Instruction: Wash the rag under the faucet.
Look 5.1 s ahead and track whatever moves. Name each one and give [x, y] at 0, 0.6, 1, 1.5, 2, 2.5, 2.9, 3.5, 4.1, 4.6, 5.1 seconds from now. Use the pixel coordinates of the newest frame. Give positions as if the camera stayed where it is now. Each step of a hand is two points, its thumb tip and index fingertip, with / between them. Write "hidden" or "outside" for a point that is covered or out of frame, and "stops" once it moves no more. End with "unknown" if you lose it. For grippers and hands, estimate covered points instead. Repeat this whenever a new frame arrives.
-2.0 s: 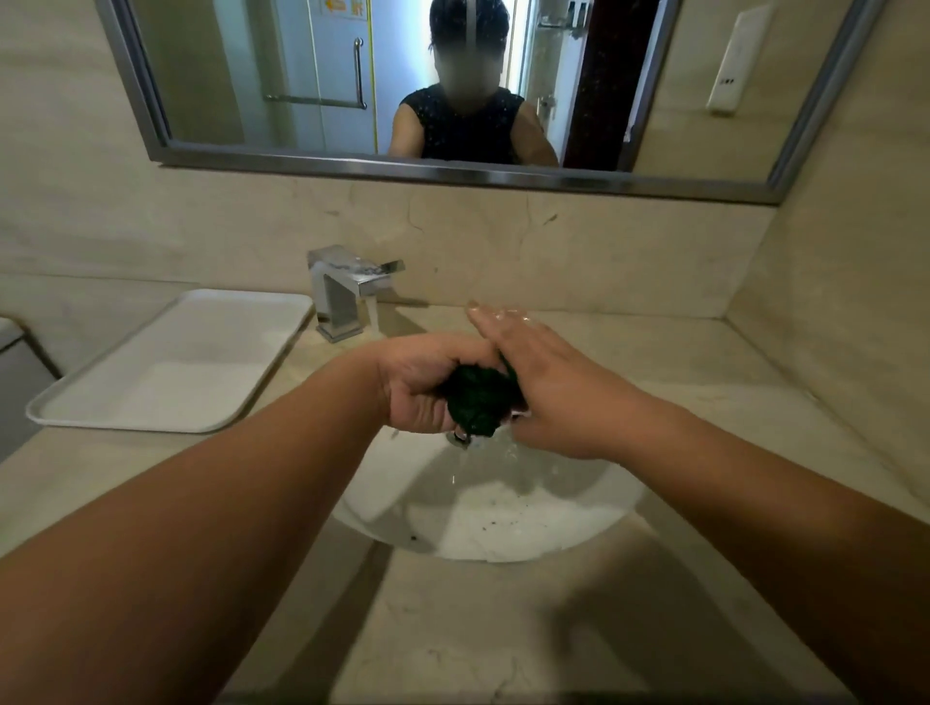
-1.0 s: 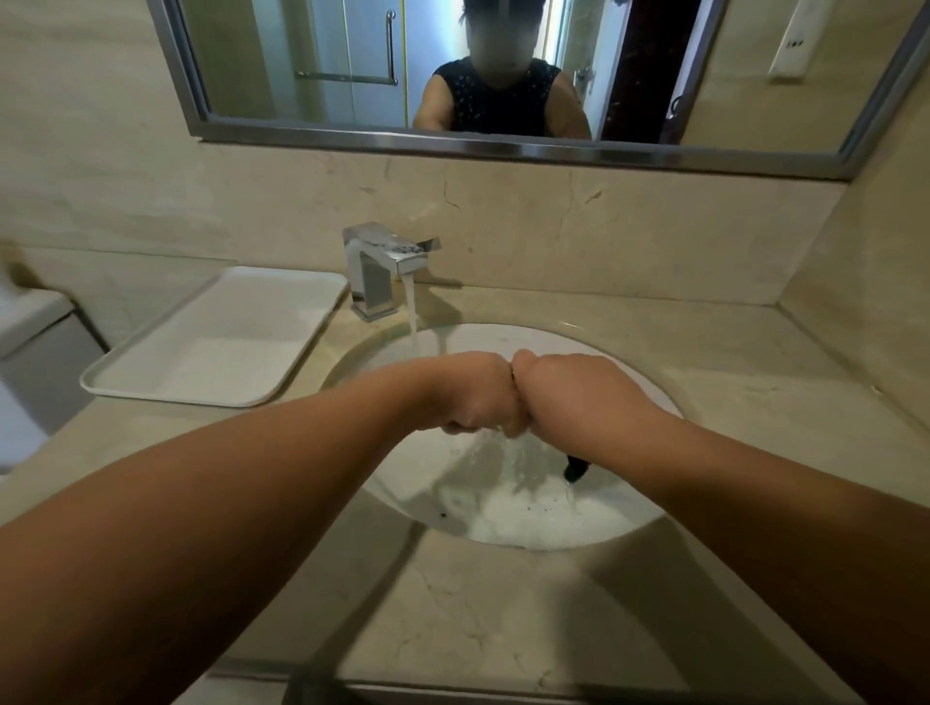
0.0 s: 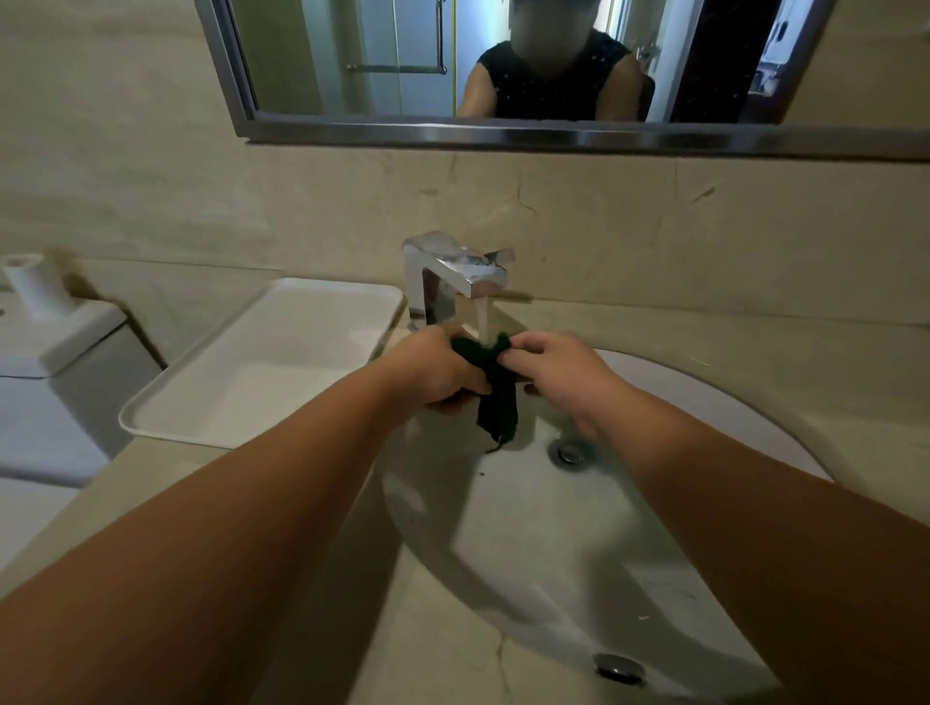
dark green rag: [496, 390] [501, 368] [493, 393] [505, 362] [499, 369] [504, 386] [595, 425] [540, 394] [501, 373] [491, 404] [515, 418]
left hand: [487, 389]/[484, 364] [488, 348]/[486, 350] [491, 326]/[493, 320] [520, 382]/[483, 339] [501, 355]/[491, 342] [524, 409]/[513, 382] [599, 431]/[585, 460] [585, 463]/[577, 462] [499, 413]/[490, 384] [494, 381]/[485, 377] [475, 310]/[479, 303]
right hand: [500, 351]/[492, 354] [569, 263]/[548, 266] [521, 379]/[515, 316] [529, 315]/[502, 321] [522, 347]/[506, 350] [513, 360]/[492, 351] [615, 441]/[547, 332] [611, 461]/[620, 464] [515, 383]/[518, 344] [514, 347]/[509, 347] [487, 337]/[481, 348]

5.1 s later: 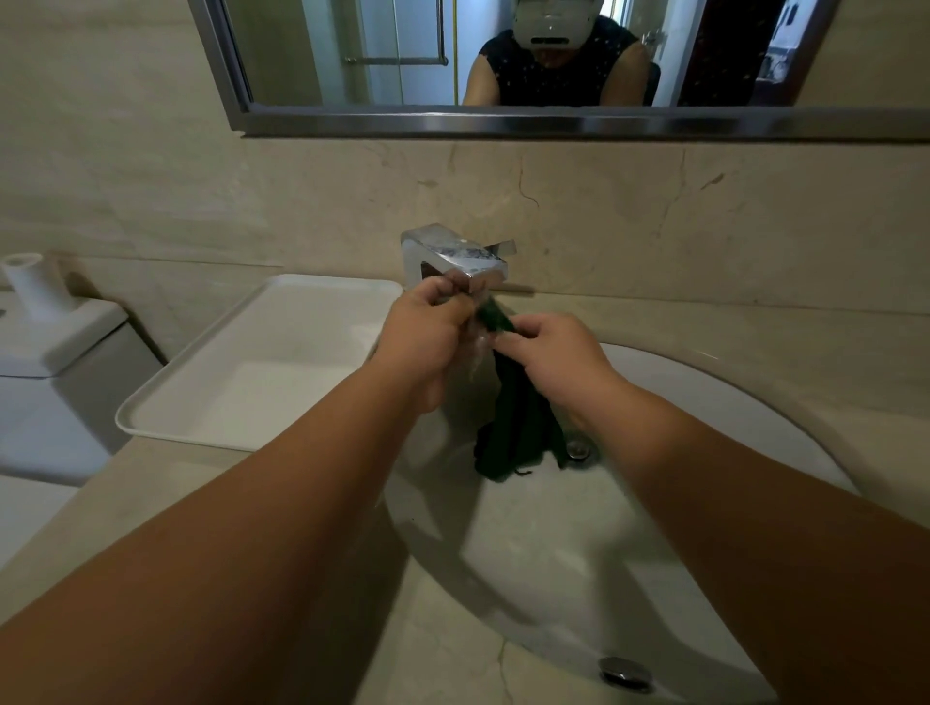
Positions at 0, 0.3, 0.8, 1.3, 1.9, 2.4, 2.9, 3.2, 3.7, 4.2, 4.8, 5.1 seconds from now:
dark green rag: [517, 414] [499, 397] [485, 398] [472, 441] [500, 388] [478, 388] [503, 374] [495, 386] [496, 382] [568, 419] [654, 420] [649, 390]
left hand: [476, 304]/[479, 297] [506, 349]/[517, 336] [451, 301]/[449, 313] [456, 334]/[438, 338] [496, 337]/[491, 349] [494, 337]/[506, 352] [505, 327]/[514, 338] [509, 342]/[508, 353] [485, 335]/[496, 324] [557, 368]/[557, 343] [673, 478]/[648, 442] [613, 446]/[606, 425]
right hand: [488, 331]/[483, 343] [510, 318]/[487, 327] [491, 376]/[490, 357] [524, 394]/[525, 362] [522, 338]/[502, 337] [520, 343]/[514, 352] [524, 339]/[494, 343] [518, 339]/[492, 322] [519, 260]/[500, 268] [571, 376]/[576, 387] [686, 254]/[692, 236] [777, 219]/[792, 196]

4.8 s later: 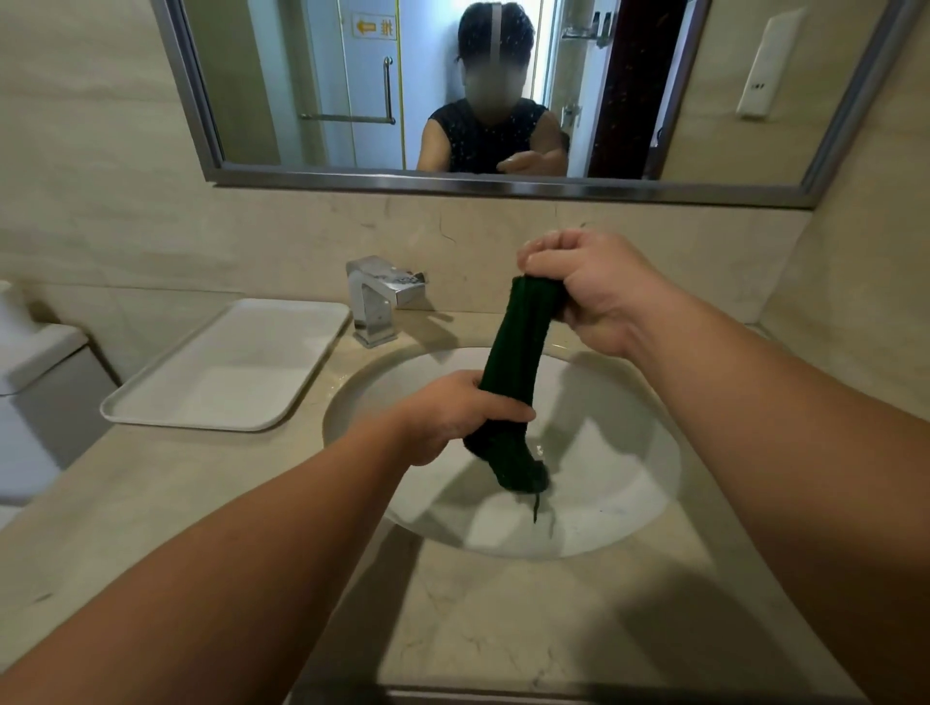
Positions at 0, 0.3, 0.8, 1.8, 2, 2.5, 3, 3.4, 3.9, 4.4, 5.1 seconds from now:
dark green rag: [513, 381] [516, 366] [512, 348] [507, 415] [490, 437] [525, 414] [501, 365] [473, 357] [443, 398] [484, 411] [489, 403]
left hand: [530, 422]/[521, 405] [497, 409]/[496, 397] [492, 350]/[506, 330] [514, 460]/[500, 436] [515, 461]/[502, 435] [514, 416]/[510, 411] [479, 369]/[490, 339] [481, 382]/[480, 396] [469, 433]/[446, 419] [460, 411]/[462, 419] [458, 383]/[462, 391]
right hand: [517, 271]/[518, 260] [578, 251]/[583, 238] [526, 363]/[496, 390] [517, 425]/[478, 347] [529, 401]/[532, 388] [533, 448]/[548, 445] [488, 342]/[484, 383] [507, 384]/[484, 326] [476, 408]/[454, 350] [504, 416]/[498, 419] [518, 406]/[504, 409]

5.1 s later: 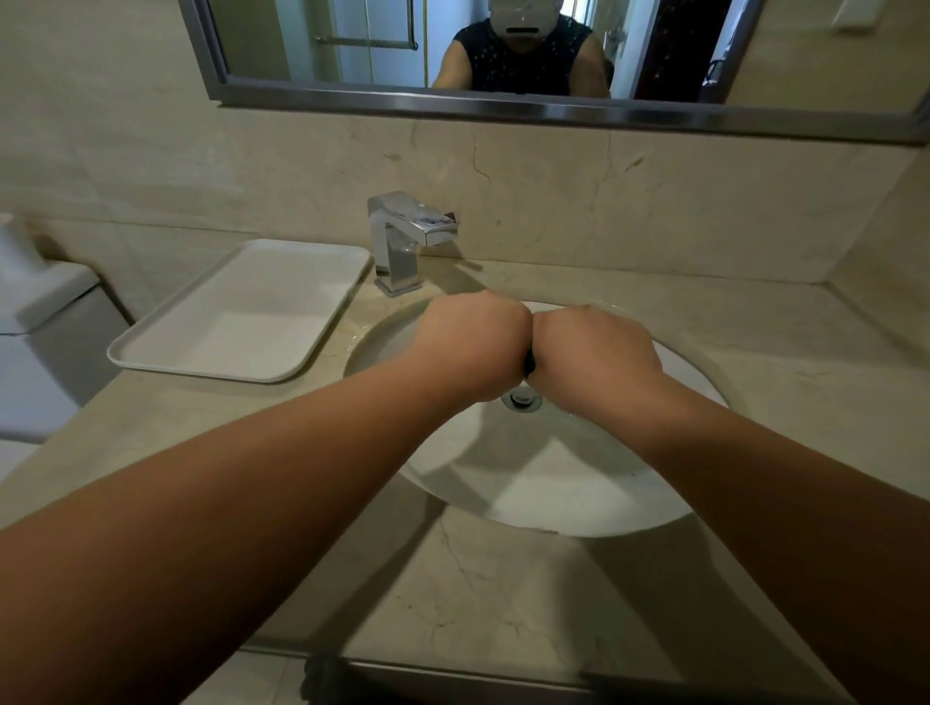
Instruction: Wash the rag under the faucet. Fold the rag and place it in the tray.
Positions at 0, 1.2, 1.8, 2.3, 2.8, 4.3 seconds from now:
dark green rag: [529, 362] [412, 413] [286, 372] [150, 446] [178, 461] [115, 315]
left hand: [495, 338]/[499, 347] [376, 449]/[371, 415] [245, 323]/[245, 332] [174, 337]/[167, 325] [180, 355]/[201, 357] outside
right hand: [562, 366]/[545, 370] [442, 329]/[430, 337] [307, 224]/[281, 223] [183, 208]/[211, 234] [175, 291]/[201, 293] [274, 193]/[283, 212]

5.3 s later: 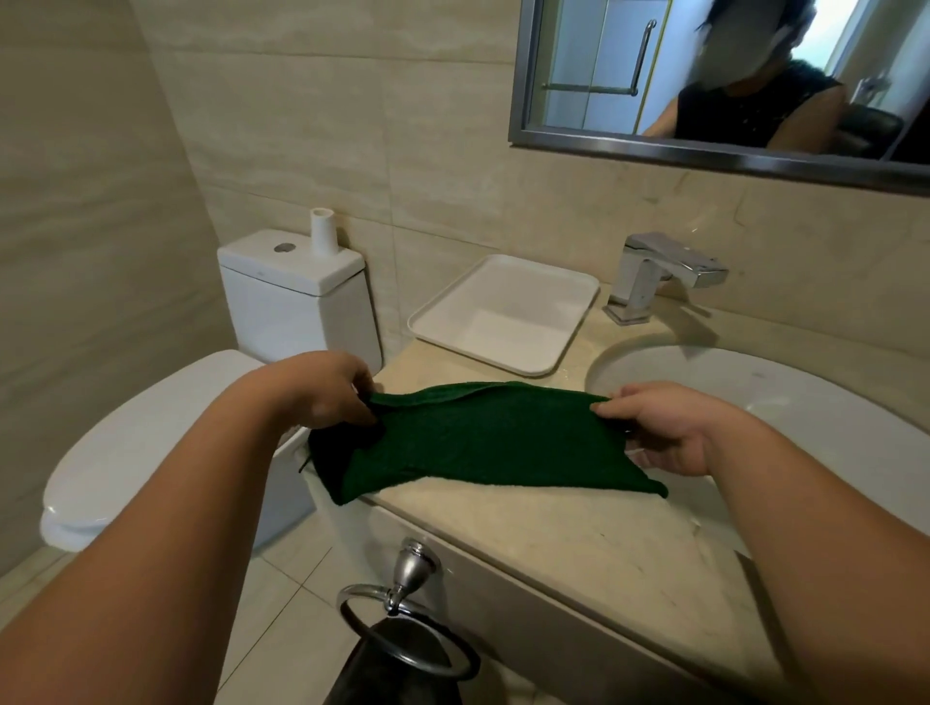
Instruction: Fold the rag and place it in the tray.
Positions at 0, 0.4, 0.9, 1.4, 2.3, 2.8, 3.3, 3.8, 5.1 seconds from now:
dark green rag: [487, 436] [486, 405] [490, 404] [468, 368] [500, 312] [520, 428] [510, 425] [511, 419] [516, 430]
left hand: [376, 416]/[375, 405] [347, 382]/[339, 380] [408, 329]/[390, 328] [467, 289]/[477, 294] [440, 143]/[447, 144] [455, 392]/[470, 384] [459, 361]/[457, 366] [471, 360]/[464, 355] [461, 381]/[475, 372]
right hand: [598, 412]/[595, 420] [624, 364]/[611, 364] [593, 320]/[573, 306] [560, 290]/[539, 255] [597, 162]/[587, 146] [599, 361]/[586, 356] [565, 372]/[559, 372] [541, 365]/[546, 370] [566, 389]/[540, 371]

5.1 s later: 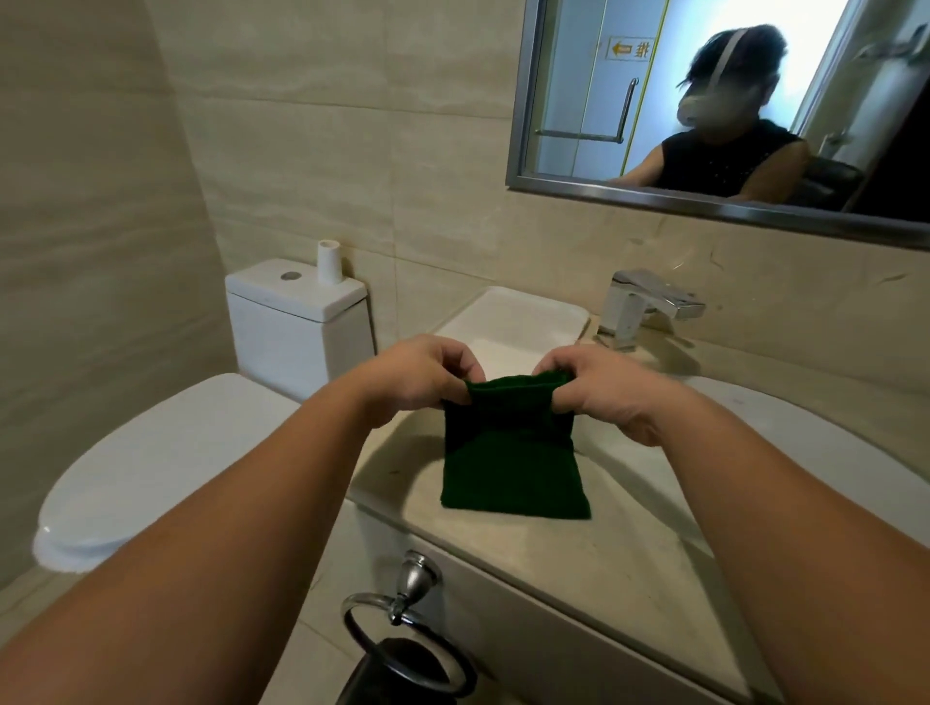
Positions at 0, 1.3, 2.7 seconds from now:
dark green rag: [513, 448] [521, 447] [509, 370]
left hand: [462, 402]/[475, 394] [482, 423]/[496, 407] [499, 348]/[496, 340]
right hand: [559, 410]/[534, 393] [544, 436]/[547, 415] [512, 355]/[518, 357]

